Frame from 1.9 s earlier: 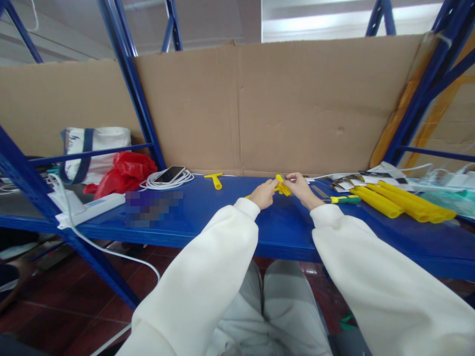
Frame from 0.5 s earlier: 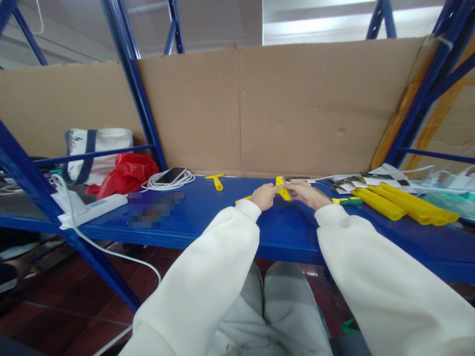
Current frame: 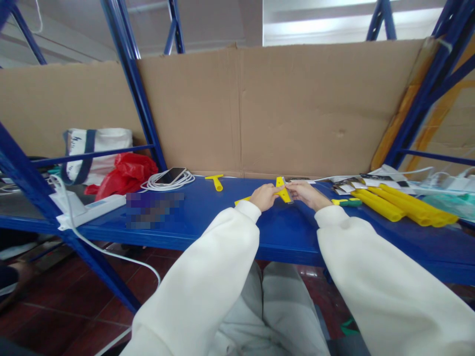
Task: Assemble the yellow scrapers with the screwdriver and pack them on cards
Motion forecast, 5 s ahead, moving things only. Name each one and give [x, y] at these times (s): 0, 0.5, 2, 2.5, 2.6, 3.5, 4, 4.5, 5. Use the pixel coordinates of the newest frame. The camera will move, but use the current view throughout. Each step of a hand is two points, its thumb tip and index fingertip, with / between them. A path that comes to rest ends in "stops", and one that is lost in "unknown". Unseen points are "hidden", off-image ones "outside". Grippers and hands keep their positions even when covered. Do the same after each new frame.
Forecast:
left hand: [276, 195]/[285, 186] [275, 194]/[286, 187] [279, 197]/[288, 193] [276, 193]/[284, 187] [275, 193]/[282, 187] [273, 191]/[278, 185] [274, 193]/[283, 186] [280, 198]/[290, 193] [282, 200]/[290, 195]
right hand: [285, 187]/[284, 187] [284, 185]/[280, 185] [286, 183]/[288, 182] [282, 185]/[283, 185] [282, 186]/[282, 186] [280, 190]/[281, 190] [283, 188]/[286, 189] [308, 195]/[302, 187] [308, 195]/[302, 188]

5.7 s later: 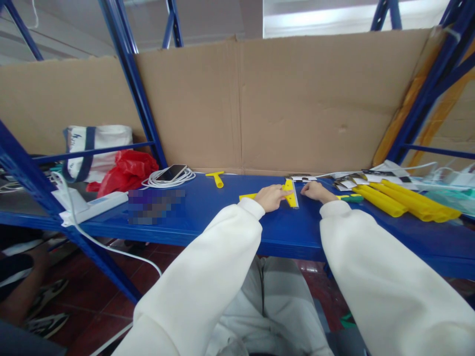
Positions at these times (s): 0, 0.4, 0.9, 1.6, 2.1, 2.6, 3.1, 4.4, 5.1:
yellow long-handled scraper: [281, 194] [281, 195] [281, 194] [282, 194] [282, 195] [278, 186] [278, 186] [258, 177] [265, 196]
thin metal scraper blade: [295, 193] [294, 194] [293, 193] [293, 196] [294, 197] [290, 189] [287, 182] hidden hidden
left hand: [283, 197]/[292, 194] [281, 197]/[290, 194] [281, 196]/[289, 193] [281, 197]/[288, 193] [281, 196]/[288, 193] [277, 190]/[284, 184] [276, 189]/[282, 179] [264, 167]/[265, 169] [277, 191]/[275, 189]
right hand: [302, 193]/[300, 194] [294, 183]/[293, 185] [290, 179]/[291, 181] [286, 184]/[286, 185] [286, 183]/[287, 184] [284, 181]/[283, 184] [282, 184]/[284, 186] [312, 192]/[304, 187] [305, 191]/[300, 191]

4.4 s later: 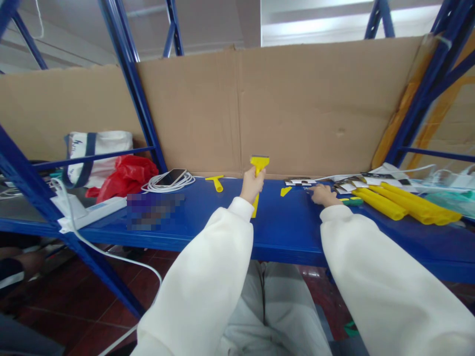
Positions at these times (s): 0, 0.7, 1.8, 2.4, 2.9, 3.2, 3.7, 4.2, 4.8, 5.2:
yellow long-handled scraper: [258, 181] [264, 200] stops
left hand: [264, 171]/[264, 173] [277, 195]/[274, 193] stops
right hand: [312, 195]/[304, 190] [304, 194]/[300, 194] [302, 194]/[297, 197] [279, 192]/[282, 188] [280, 191]/[282, 188] [280, 190]/[281, 186] [284, 187]/[283, 191] [319, 191]/[322, 189] [314, 201]/[312, 196] [309, 202]/[306, 197]

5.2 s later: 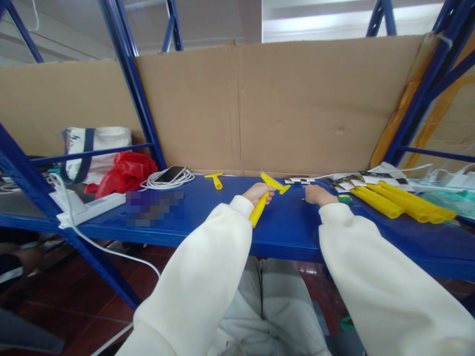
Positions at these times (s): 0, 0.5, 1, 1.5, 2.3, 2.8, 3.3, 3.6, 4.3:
green and yellow screwdriver: [334, 199] [321, 197] [307, 190] [294, 184] [300, 173] [299, 173] [297, 174] [294, 178] [292, 177]
right hand: [307, 200]/[305, 195] [300, 192]/[294, 189] unknown

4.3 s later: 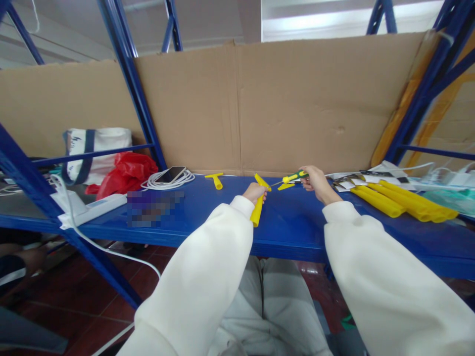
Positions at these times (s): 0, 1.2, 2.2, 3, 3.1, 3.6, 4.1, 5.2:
right hand: [298, 165]/[301, 169] [304, 156]/[304, 166] [303, 158]/[307, 166] [301, 157]/[307, 167] [300, 158]/[305, 166] [301, 158]/[311, 168] [301, 158]/[309, 168] [301, 158]/[308, 167]

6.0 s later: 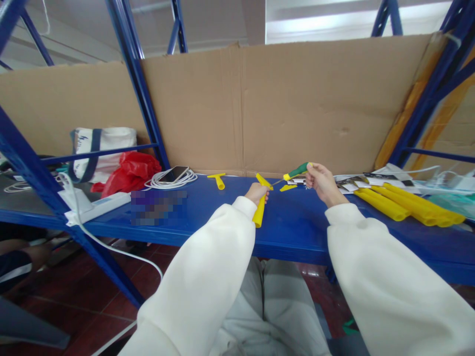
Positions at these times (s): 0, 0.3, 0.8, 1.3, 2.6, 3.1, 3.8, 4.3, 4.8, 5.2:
green and yellow screwdriver: [292, 174] [293, 175] [294, 177] [293, 174] [294, 175] [296, 174] [298, 173] [318, 170] [293, 183] [278, 193]
right hand: [302, 162]/[308, 166] [303, 161]/[312, 169] [305, 159]/[310, 170] [304, 160]/[309, 168] [301, 162]/[307, 168] [304, 160]/[310, 167] [308, 158]/[315, 166] [333, 152]/[336, 165] [299, 169]/[306, 176] [284, 189]/[289, 193]

